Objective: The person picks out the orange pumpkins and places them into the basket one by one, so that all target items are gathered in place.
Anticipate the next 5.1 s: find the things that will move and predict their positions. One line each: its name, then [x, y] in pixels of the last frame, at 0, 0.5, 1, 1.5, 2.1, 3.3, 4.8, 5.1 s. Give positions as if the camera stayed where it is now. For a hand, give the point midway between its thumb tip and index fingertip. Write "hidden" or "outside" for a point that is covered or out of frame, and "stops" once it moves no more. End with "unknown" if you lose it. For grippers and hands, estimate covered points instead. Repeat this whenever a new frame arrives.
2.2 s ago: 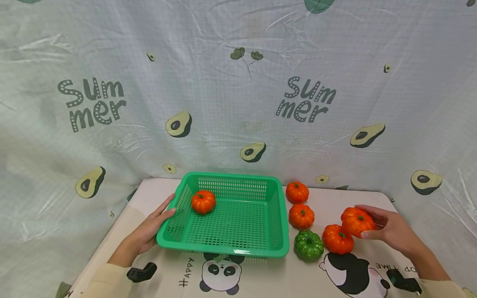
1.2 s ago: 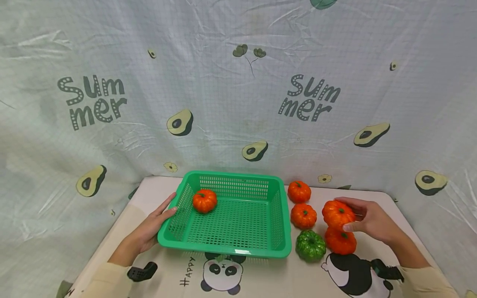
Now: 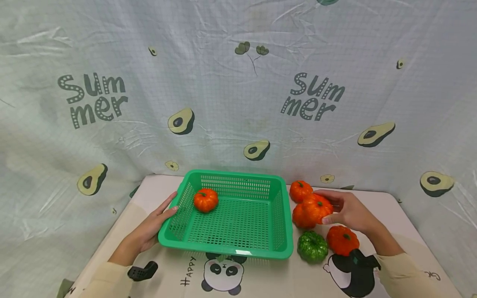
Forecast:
orange pumpkin: [317, 209] [308, 205] [300, 202] [293, 201] [283, 199] [263, 195] [240, 197] [238, 196]
right hand: [313, 206] [304, 203] [296, 201] [288, 199] [278, 198] [258, 194] [234, 196] [233, 195]

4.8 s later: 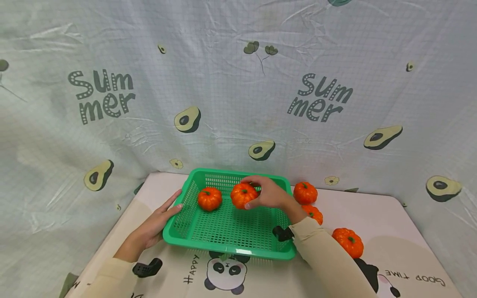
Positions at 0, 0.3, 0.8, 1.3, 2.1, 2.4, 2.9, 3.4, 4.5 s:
orange pumpkin: [244, 196] [242, 196] [239, 195] [238, 195] [237, 196] [236, 196] [234, 197] stops
right hand: [239, 195] [237, 194] [235, 194] [233, 194] [232, 194] [231, 194] [230, 195] stops

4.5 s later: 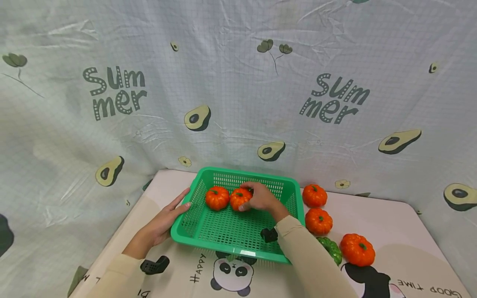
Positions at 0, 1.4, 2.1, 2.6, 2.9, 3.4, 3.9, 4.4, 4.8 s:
right hand: [236, 198] [239, 198] [244, 192] [254, 191] [265, 191] [282, 194] [301, 199] [319, 207] [337, 217]

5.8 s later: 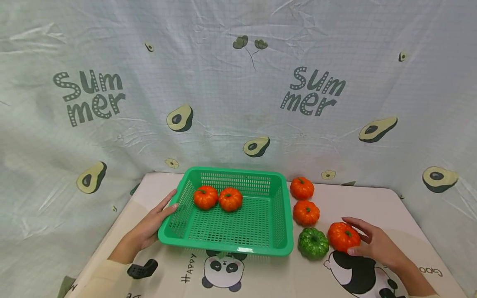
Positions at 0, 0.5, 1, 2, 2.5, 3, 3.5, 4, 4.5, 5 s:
orange pumpkin: [344, 237] [343, 237] [343, 236] [335, 227] [326, 222] [317, 218] [308, 213] [300, 210] [291, 205] [282, 203]
right hand: [340, 234] [340, 236] [340, 235] [331, 227] [323, 221] [315, 216] [307, 213] [298, 209] [290, 206] [281, 203]

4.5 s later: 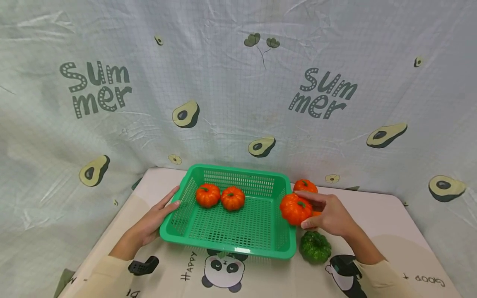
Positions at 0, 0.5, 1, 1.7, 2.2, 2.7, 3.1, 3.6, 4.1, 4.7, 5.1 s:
orange pumpkin: [297, 209] [287, 207] [279, 203] [271, 201] [269, 200] [267, 199] [267, 198] [265, 197] [264, 197] [262, 199] [260, 200]
right hand: [294, 209] [285, 206] [276, 202] [268, 201] [265, 200] [264, 199] [263, 198] [261, 197] [260, 197] [259, 198] [258, 200]

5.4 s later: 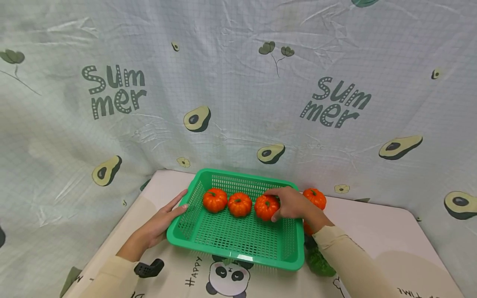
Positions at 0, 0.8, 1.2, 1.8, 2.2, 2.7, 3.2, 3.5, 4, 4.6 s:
orange pumpkin: [309, 229] [309, 229] [309, 229] [309, 229] [309, 229] [309, 229] [309, 229] [327, 231] stops
right hand: [264, 208] [263, 211] [263, 211] [269, 203] [283, 200] [308, 207] [317, 223] [315, 226] [317, 225] [318, 222]

